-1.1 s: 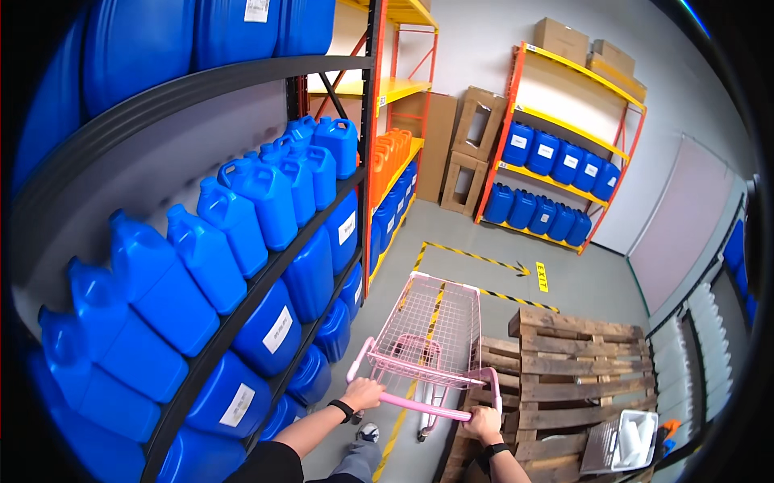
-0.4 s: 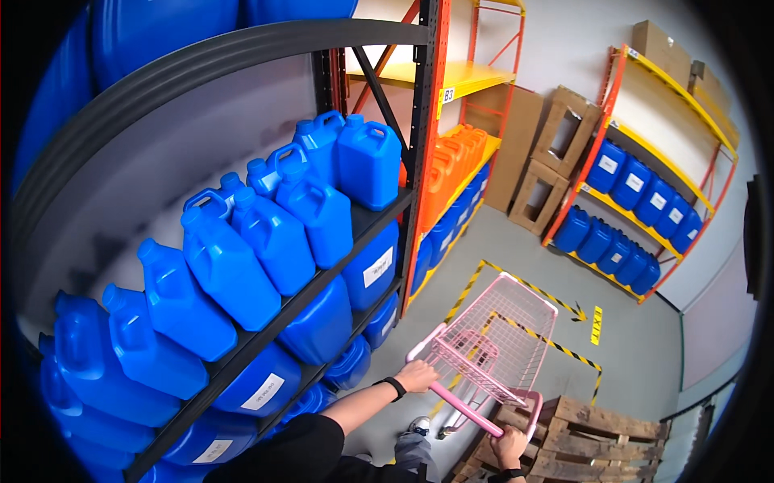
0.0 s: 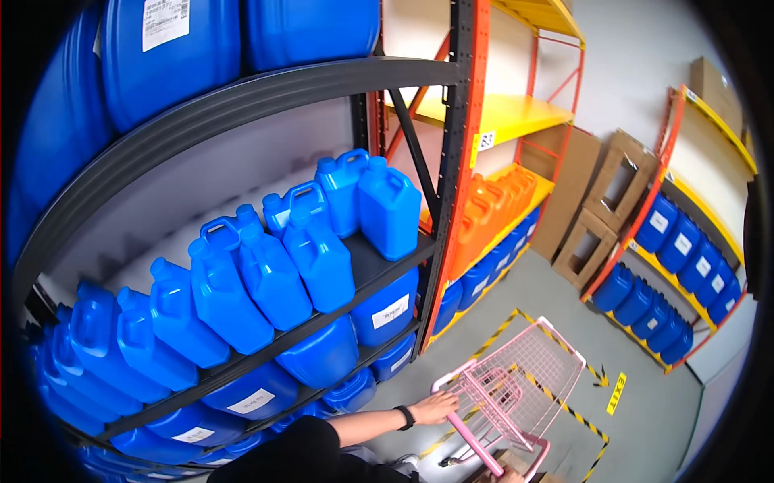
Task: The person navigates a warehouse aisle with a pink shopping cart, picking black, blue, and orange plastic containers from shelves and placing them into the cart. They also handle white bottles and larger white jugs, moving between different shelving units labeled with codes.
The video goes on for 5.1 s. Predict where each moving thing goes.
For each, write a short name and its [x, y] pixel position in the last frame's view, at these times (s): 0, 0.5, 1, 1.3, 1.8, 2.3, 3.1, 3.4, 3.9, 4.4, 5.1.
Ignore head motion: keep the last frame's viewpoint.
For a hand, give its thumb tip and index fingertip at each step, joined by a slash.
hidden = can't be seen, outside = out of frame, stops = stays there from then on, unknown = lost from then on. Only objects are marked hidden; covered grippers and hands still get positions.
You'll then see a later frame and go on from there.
pink shopping cart: [508, 392] [473, 371] [473, 371] [473, 371] [473, 371] [473, 371] [521, 370] [528, 381] [556, 375] [595, 357] [650, 372]
small blue plastic jug: [388, 210] [388, 210] [379, 215] [356, 217] [355, 226] [355, 226] [355, 226] [355, 226] hidden hidden hidden
small blue plastic jug: [341, 190] [341, 190] [341, 190] [341, 190] [355, 182] [391, 200] [387, 214] [387, 214] hidden hidden hidden
left hand: [444, 419]/[455, 409] [375, 329]/[379, 316] [347, 285]/[354, 258] [355, 282]/[356, 258] [349, 283]/[353, 262] [349, 282]/[352, 265] [447, 408]/[459, 391] [441, 419]/[447, 413] [463, 387]/[463, 383] [518, 342]/[519, 340] [607, 347]/[607, 347]
right hand: [492, 477]/[502, 470] [450, 264]/[464, 244] [393, 191]/[403, 192] [364, 210]/[384, 211] [363, 168]/[358, 149] [390, 181]/[409, 179] [475, 438]/[499, 428] [493, 471]/[502, 471] [504, 447]/[506, 453] [538, 409]/[538, 417] [605, 404]/[601, 413]

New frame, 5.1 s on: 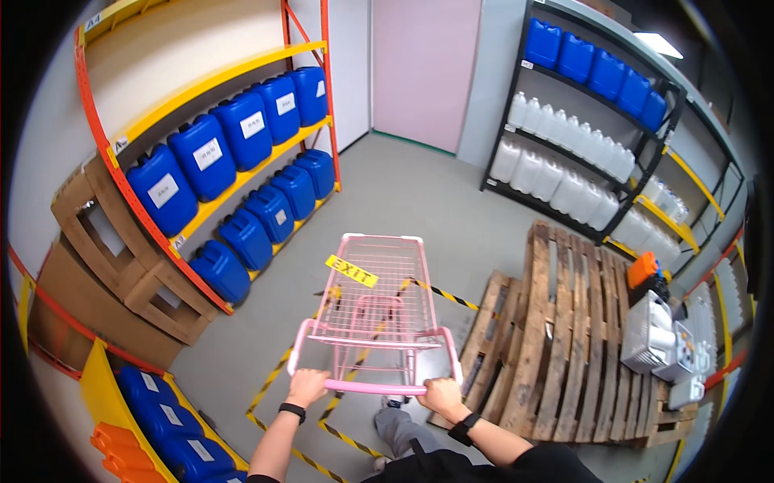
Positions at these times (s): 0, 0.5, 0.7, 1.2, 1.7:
pink shopping cart: [377, 308] [402, 225] [406, 201] [420, 165] [444, 140]
left hand: [323, 384]/[324, 382] [345, 283]/[345, 283] [357, 252]/[355, 252] [380, 200]/[381, 199] [406, 162]/[405, 163]
right hand: [417, 391]/[428, 391] [424, 301]/[431, 302] [429, 268]/[436, 270] [438, 212]/[445, 217] [453, 179]/[457, 182]

